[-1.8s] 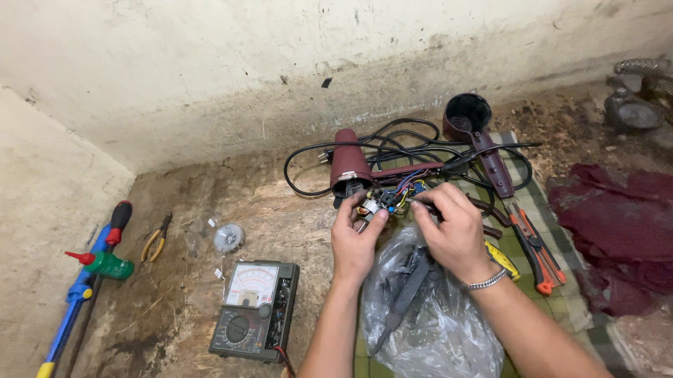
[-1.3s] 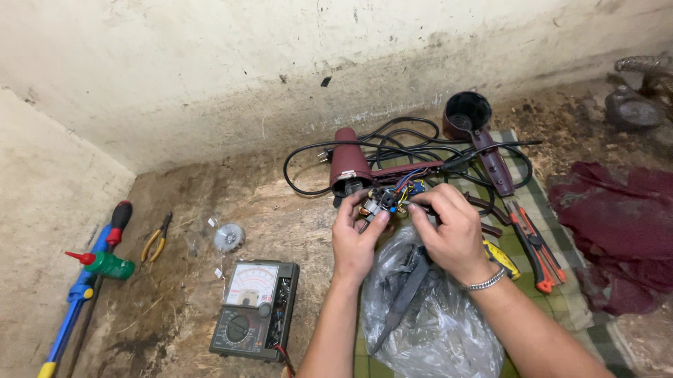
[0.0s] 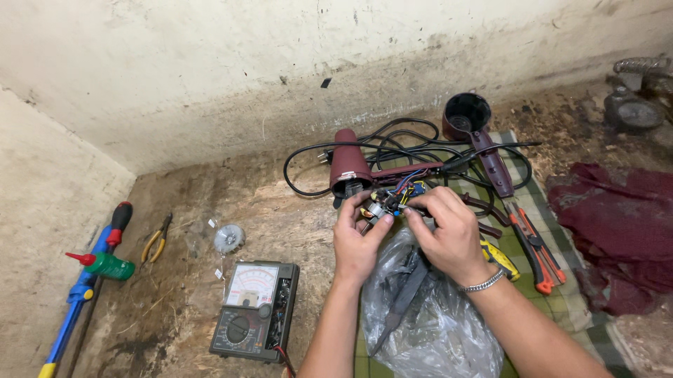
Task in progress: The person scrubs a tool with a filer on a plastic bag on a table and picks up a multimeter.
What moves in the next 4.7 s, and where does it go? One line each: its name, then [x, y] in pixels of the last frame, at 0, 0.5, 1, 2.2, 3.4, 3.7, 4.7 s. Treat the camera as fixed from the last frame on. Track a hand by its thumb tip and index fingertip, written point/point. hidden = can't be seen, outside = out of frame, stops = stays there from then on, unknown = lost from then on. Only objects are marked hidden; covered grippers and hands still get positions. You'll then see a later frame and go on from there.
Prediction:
small electric motor with wires: [380, 207] [379, 207] [380, 209] [378, 209] [371, 238] stops
small black motor part: [421, 211] [423, 210] [418, 213] [421, 211] [462, 200] [458, 257] [426, 267]
left hand: [390, 217]/[369, 192] [391, 219]/[368, 193] [396, 224]/[371, 194] [395, 223]/[366, 195] [385, 354]/[369, 346] [377, 348]/[371, 347] [383, 335]/[385, 329]
right hand: [408, 207]/[407, 205] [410, 205]/[410, 205] [404, 208]/[409, 209] [408, 208]/[411, 208] [441, 199]/[438, 196] [445, 260]/[442, 253] [426, 274]/[423, 266]

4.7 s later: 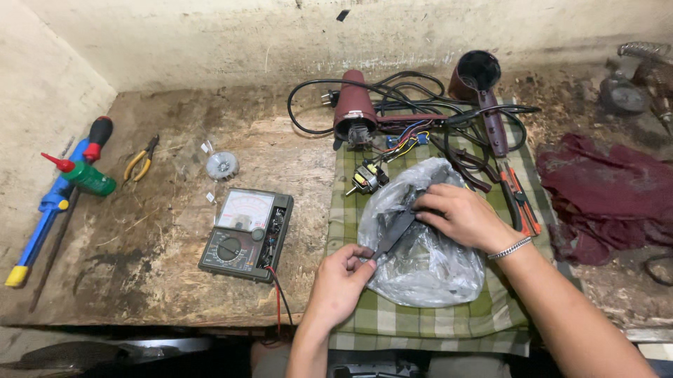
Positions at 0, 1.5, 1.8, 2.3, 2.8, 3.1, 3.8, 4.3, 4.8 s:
flat dark metal file: [396, 229] [395, 235] [395, 235] [391, 243] [396, 237] [400, 235] [395, 239] [390, 248] [392, 245]
right hand: [418, 215]/[416, 208] [418, 215]/[412, 208] [415, 219]/[411, 214] [415, 226]/[412, 223] [418, 220]/[412, 215] [413, 223]/[422, 221] [413, 227]/[412, 222] [410, 229]/[411, 226] [416, 226]/[419, 226]

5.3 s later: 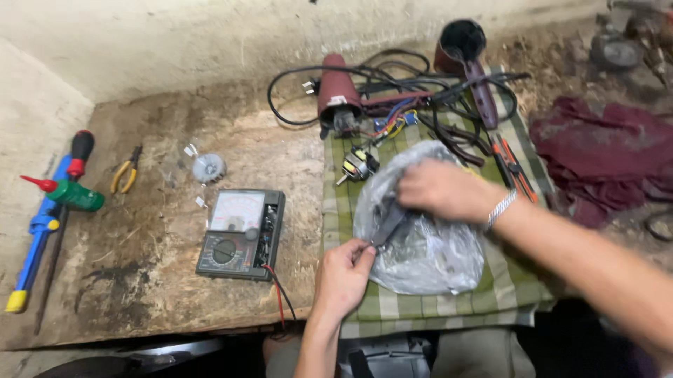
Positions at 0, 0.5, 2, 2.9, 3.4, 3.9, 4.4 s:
flat dark metal file: [391, 223] [395, 217] [394, 230] [392, 234] [388, 236] [395, 228] [396, 222]
right hand: [414, 206]/[409, 201] [420, 198]/[417, 197] [410, 208]/[415, 206] [416, 216]/[414, 212] [414, 215]/[414, 211] [429, 211]/[419, 207] [424, 205]/[420, 200]

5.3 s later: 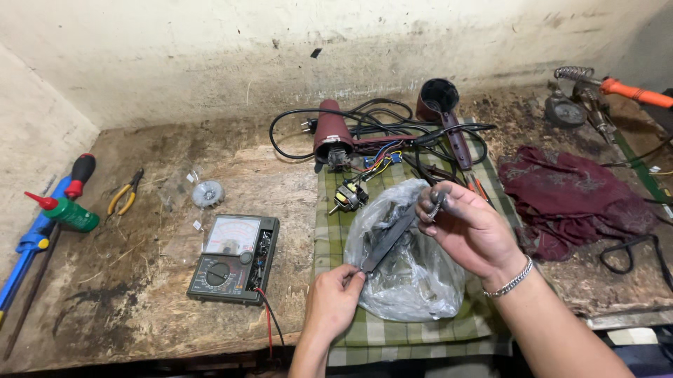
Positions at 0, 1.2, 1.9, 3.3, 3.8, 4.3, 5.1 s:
flat dark metal file: [391, 235] [387, 240] [386, 240] [382, 247] [378, 256] [380, 246] [374, 259]
small black motor part: [437, 203] [414, 213] [417, 220] hidden hidden hidden hidden
right hand: [443, 201]/[435, 197] [420, 216]/[414, 209] [419, 227]/[420, 219] [400, 238]/[402, 233] [399, 237]/[398, 234] [401, 231]/[401, 226] [397, 242]/[393, 242]

